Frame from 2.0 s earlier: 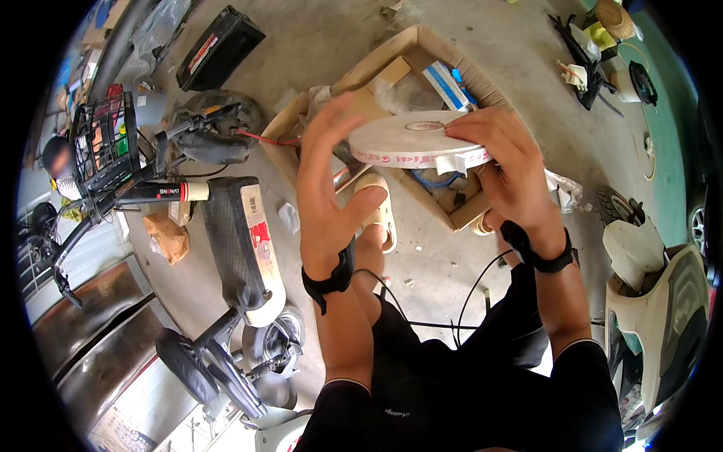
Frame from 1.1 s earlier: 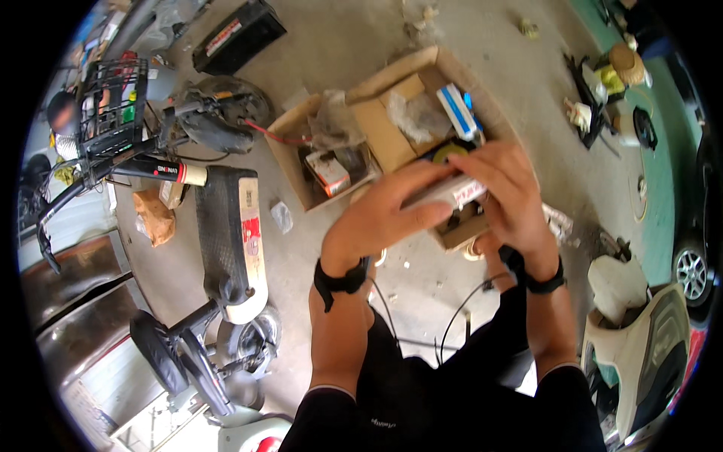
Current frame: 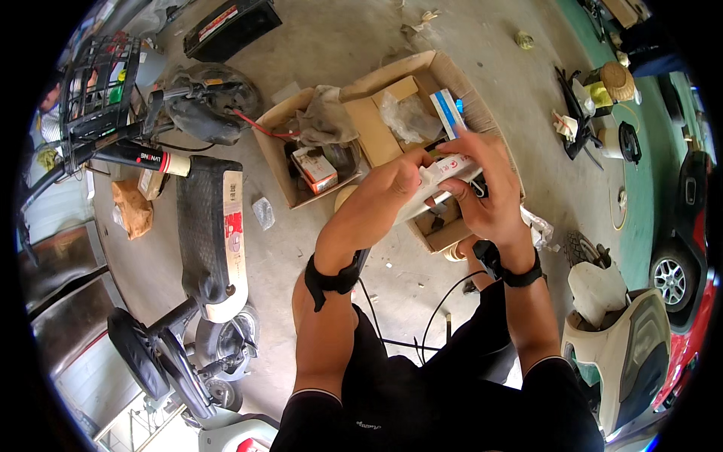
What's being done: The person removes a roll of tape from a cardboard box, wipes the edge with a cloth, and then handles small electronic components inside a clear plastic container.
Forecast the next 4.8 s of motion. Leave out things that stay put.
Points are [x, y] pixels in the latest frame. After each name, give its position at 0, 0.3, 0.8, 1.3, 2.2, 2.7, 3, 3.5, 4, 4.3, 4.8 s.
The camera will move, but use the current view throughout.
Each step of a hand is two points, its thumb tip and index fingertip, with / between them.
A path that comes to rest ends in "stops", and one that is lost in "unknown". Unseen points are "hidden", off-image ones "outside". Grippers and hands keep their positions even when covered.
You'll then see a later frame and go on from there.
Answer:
large white tape roll: [435, 181] [451, 175] [476, 174] [493, 173] [488, 200] [480, 206] [480, 196] [459, 190] [464, 158] [460, 138] [412, 123]
left hand: [408, 159]/[441, 175] [449, 174]/[447, 166] [465, 195]/[471, 169] [473, 185]/[476, 172] [483, 211]/[487, 192] [481, 191]/[484, 183] [468, 189]/[478, 189] [441, 154]/[461, 143] [408, 119]/[452, 117] [422, 124]/[450, 114] [357, 121]/[386, 101]
right hand: [448, 183]/[455, 129] [450, 187]/[448, 163] [535, 138]/[522, 131] [510, 187]/[500, 157] [511, 176]/[507, 159] [498, 179]/[492, 169] [509, 148]/[495, 142] [478, 178]/[461, 147] [483, 174]/[471, 136] [460, 180]/[479, 127] [462, 164]/[464, 120]

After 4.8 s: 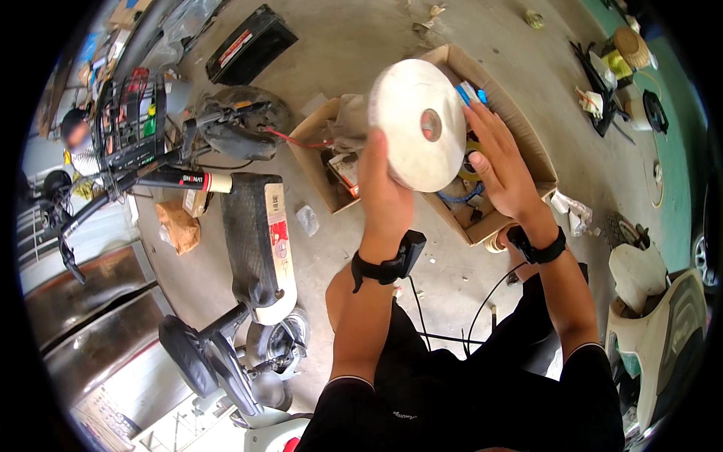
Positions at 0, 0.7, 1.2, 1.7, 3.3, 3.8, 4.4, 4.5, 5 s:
large white tape roll: [419, 125] [261, 171] [245, 178] [393, 113] [477, 154] [454, 171] [446, 182] [449, 179] [451, 153]
gray-brown cloth: [351, 120] [341, 117] [332, 114] [440, 144] [547, 144] [529, 156] [498, 169] [501, 163] [554, 132]
left hand: [366, 132]/[394, 108] [233, 207]/[247, 176] [221, 203]/[229, 174] [374, 141]/[393, 114] [474, 161]/[440, 128] [468, 186]/[447, 154] [456, 194]/[450, 164] [455, 194]/[448, 167] [422, 161]/[396, 133]
right hand: [474, 156]/[471, 113] [368, 132]/[377, 126] [340, 95]/[333, 85] [417, 191]/[405, 153] [535, 162]/[541, 131] [512, 189]/[516, 151] [490, 195]/[486, 157] [495, 191]/[493, 152] [561, 135]/[560, 112]

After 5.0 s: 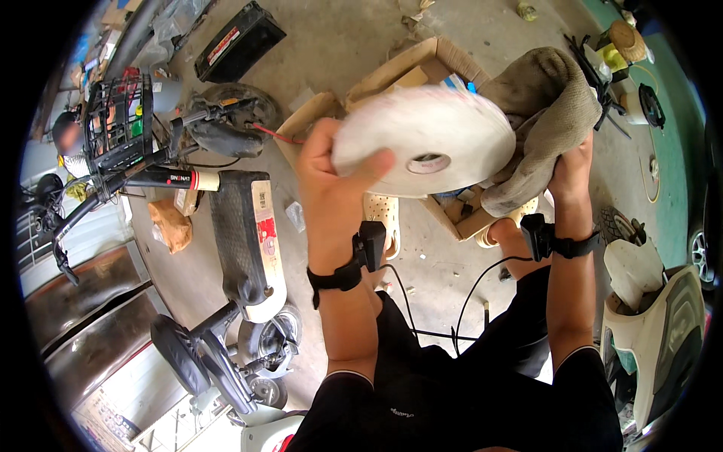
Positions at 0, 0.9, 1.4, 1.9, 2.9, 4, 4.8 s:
large white tape roll: [425, 145] [427, 144] [438, 169] [438, 190] [418, 150] [384, 118] [402, 86]
gray-brown cloth: [542, 122] [515, 142] [526, 152] [507, 165] [518, 144] [485, 150] [480, 144]
left hand: [393, 154]/[365, 125] [395, 140]/[362, 116] [425, 155]/[402, 127] [403, 144]/[403, 140] [386, 127]/[365, 122] [320, 121]/[332, 107] [406, 134]/[351, 96]
right hand: [548, 125]/[548, 100] [500, 154]/[500, 124] [517, 169]/[519, 127] [502, 188]/[493, 151] [505, 160]/[503, 118] [476, 159]/[478, 110] [438, 178]/[448, 130]

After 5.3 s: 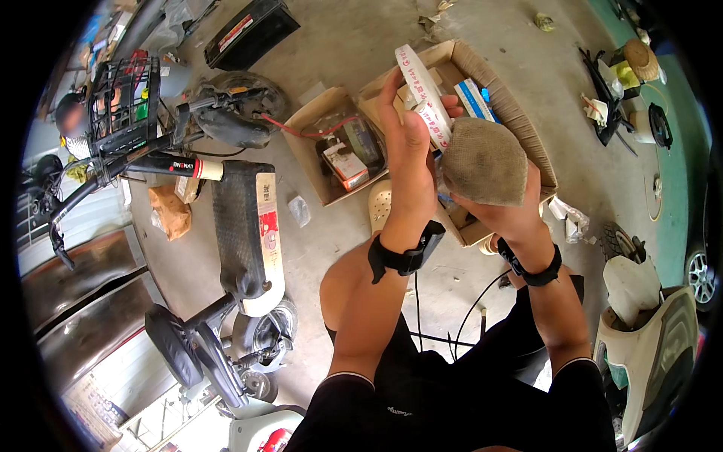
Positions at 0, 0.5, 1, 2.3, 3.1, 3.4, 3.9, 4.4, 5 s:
large white tape roll: [425, 97] [434, 99] [435, 112] [452, 122] [475, 140] [484, 156] [476, 145] [445, 138] [470, 104]
gray-brown cloth: [485, 162] [491, 164] [470, 187] [519, 143] [527, 165] [538, 150] [518, 161] [533, 175] [540, 161]
left hand: [414, 110]/[406, 72] [435, 119]/[417, 78] [403, 118]/[413, 100] [432, 132]/[443, 97] [454, 166]/[469, 133] [453, 181]/[467, 142] [404, 174]/[450, 117] [328, 136]/[389, 97] [365, 117]/[363, 108]
right hand: [457, 189]/[470, 138] [459, 197]/[471, 156] [456, 213]/[458, 168] [499, 169]/[499, 134] [514, 192]/[512, 163] [532, 159]/[529, 137] [533, 130]/[520, 111] [539, 149]/[530, 117] [553, 131]/[550, 111]

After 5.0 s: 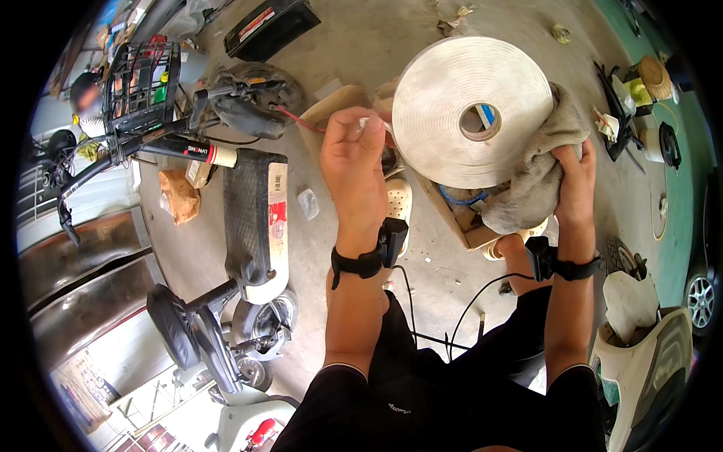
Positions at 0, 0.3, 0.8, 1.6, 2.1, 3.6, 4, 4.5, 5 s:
large white tape roll: [473, 113] [480, 109] [476, 115] [464, 132] [462, 133] [460, 137] [464, 131] [462, 134] [459, 136]
left hand: [375, 120]/[373, 112] [368, 123]/[364, 101] [383, 128]/[381, 109] [356, 138]/[379, 150] [354, 135]/[376, 164] [372, 144]/[380, 154] [363, 139]/[377, 143] [371, 140]/[382, 152] [370, 144]/[365, 138]

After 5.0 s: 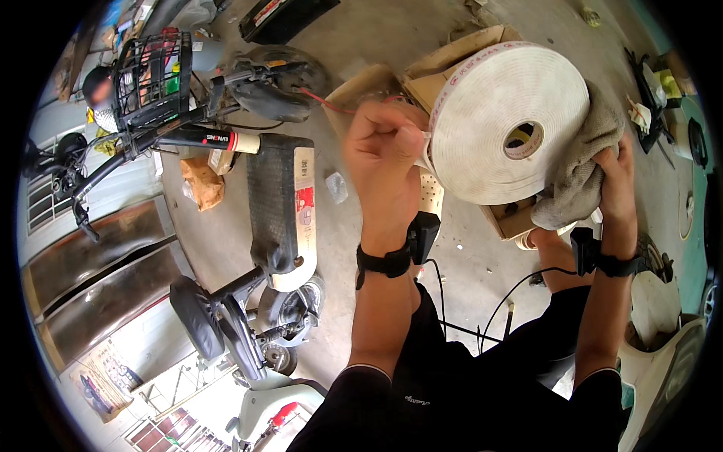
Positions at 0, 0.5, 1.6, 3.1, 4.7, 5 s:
large white tape roll: [509, 125] [497, 137] [510, 129] [506, 129] [517, 126] [521, 125]
left hand: [416, 134]/[407, 125] [413, 132]/[403, 115] [427, 158]/[419, 143] [422, 137]/[406, 122] [408, 133]/[395, 109] [432, 134]/[417, 98]

